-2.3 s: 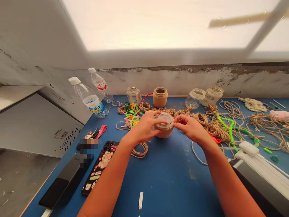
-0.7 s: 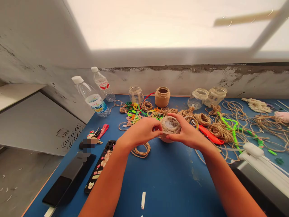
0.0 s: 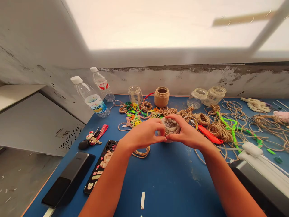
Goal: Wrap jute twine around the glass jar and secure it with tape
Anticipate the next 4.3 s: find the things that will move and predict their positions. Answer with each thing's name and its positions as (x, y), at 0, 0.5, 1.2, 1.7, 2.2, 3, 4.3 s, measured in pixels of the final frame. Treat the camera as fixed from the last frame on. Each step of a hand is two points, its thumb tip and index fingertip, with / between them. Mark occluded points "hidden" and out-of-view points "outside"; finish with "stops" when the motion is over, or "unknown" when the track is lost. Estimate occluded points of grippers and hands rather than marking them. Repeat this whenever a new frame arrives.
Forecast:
left hand: (165, 138)/(161, 139) (165, 131)/(162, 132) (164, 130)/(163, 133) (165, 131)/(165, 134) (162, 134)/(165, 133) (160, 128)/(161, 132) (157, 125)/(163, 126)
right hand: (167, 136)/(165, 118) (168, 137)/(166, 118) (169, 138)/(166, 118) (169, 133)/(170, 112) (170, 131)/(169, 128) (166, 133)/(170, 112) (167, 127)/(167, 117)

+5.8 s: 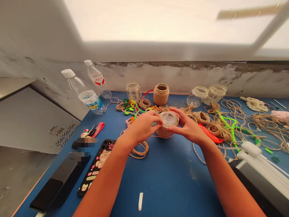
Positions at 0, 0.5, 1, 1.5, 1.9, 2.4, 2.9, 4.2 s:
left hand: (160, 125)/(164, 127) (159, 122)/(165, 125) (157, 122)/(161, 123) (168, 122)/(164, 104) (181, 135)/(174, 111) (171, 123)/(174, 126) (169, 122)/(171, 126) (164, 131)/(168, 106)
right hand: (168, 128)/(168, 109) (168, 129)/(168, 109) (168, 128)/(168, 109) (165, 131)/(167, 108) (164, 139)/(164, 110) (170, 144)/(161, 116) (170, 144)/(161, 116) (159, 139)/(162, 111)

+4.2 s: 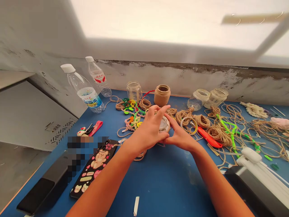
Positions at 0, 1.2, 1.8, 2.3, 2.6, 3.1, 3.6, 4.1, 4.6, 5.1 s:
left hand: (164, 133)/(170, 107) (157, 137)/(164, 109) (158, 137)/(164, 109) (158, 138)/(165, 111) (158, 138)/(164, 112) (165, 140)/(162, 112) (164, 139)/(164, 120) (162, 144)/(169, 121) (156, 141)/(162, 109) (165, 127)/(163, 106)
right hand: (158, 141)/(163, 113) (168, 127)/(167, 128) (171, 140)/(168, 139) (169, 133)/(171, 132) (170, 123)/(170, 124) (168, 128)/(167, 127) (166, 128)/(167, 127) (167, 126)/(166, 119) (164, 141)/(162, 116) (159, 132)/(166, 114)

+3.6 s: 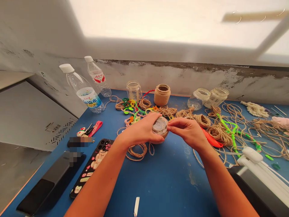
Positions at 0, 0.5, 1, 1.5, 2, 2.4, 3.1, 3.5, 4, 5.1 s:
twine-wrapped glass jar: (160, 128) (161, 131) (159, 130) (163, 122) (164, 122) (165, 122) (165, 120) (167, 119) (168, 120) (169, 121)
left hand: (164, 140)/(164, 120) (163, 144)/(169, 121) (156, 141)/(162, 109) (166, 127)/(163, 105) (166, 128)/(164, 109) (165, 128)/(166, 111) (162, 129)/(165, 110) (168, 127)/(165, 121) (164, 120)/(165, 121) (164, 120)/(166, 125)
right hand: (167, 128)/(168, 127) (167, 126)/(166, 119) (165, 141)/(162, 116) (160, 132)/(166, 114) (160, 134)/(165, 113) (161, 134)/(165, 114) (162, 131)/(168, 112) (162, 129)/(172, 113) (161, 126)/(172, 114) (159, 128)/(171, 113)

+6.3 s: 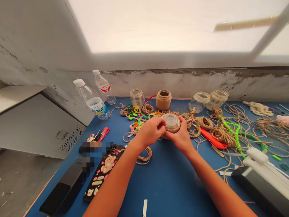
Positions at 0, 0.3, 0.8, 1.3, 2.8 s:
twine-wrapped glass jar: (171, 125) (170, 125) (170, 125) (165, 128) (165, 130)
white tape backing strip: hidden (161, 119) (163, 119) (156, 112) hidden
left hand: (163, 127)/(165, 129) (158, 121)/(160, 122) (166, 131)/(163, 126) (152, 108)/(146, 111) (165, 121)/(165, 111)
right hand: (162, 130)/(175, 117) (162, 131)/(174, 117) (163, 132)/(174, 116) (161, 138)/(168, 118) (161, 141)/(164, 118)

